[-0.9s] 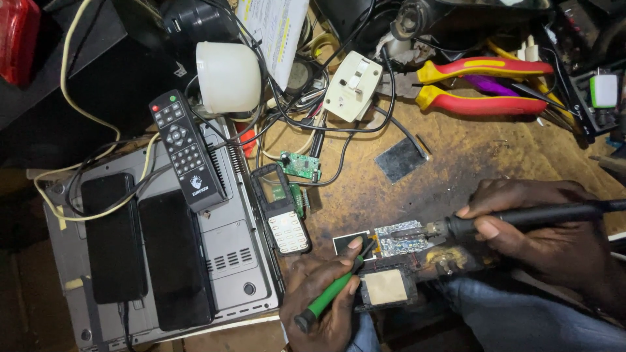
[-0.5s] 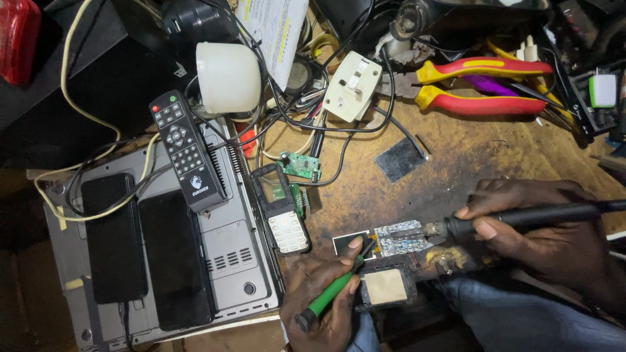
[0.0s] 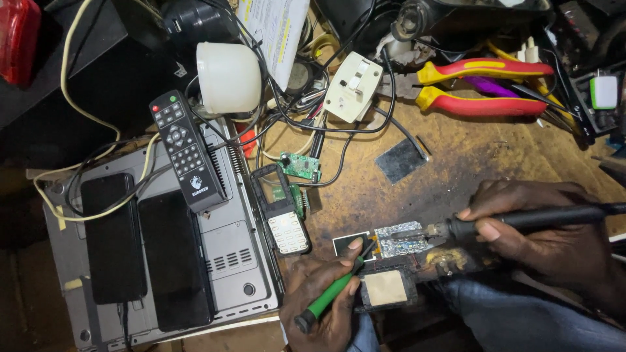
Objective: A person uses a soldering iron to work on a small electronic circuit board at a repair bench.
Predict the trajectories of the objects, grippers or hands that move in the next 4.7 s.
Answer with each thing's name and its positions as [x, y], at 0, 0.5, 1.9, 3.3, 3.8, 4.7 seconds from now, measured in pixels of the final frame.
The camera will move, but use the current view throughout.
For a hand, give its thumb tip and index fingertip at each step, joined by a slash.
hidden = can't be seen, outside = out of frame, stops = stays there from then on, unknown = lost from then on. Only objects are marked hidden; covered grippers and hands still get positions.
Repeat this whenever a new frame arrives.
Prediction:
black soldering iron: [509, 222] [508, 231] [507, 228] [507, 230] [506, 231] [509, 236]
right hand: [483, 225]/[464, 218] [480, 232]/[464, 224] [480, 230]/[464, 224] [483, 233]/[467, 227] [479, 233]/[464, 227] [484, 241]/[467, 233]

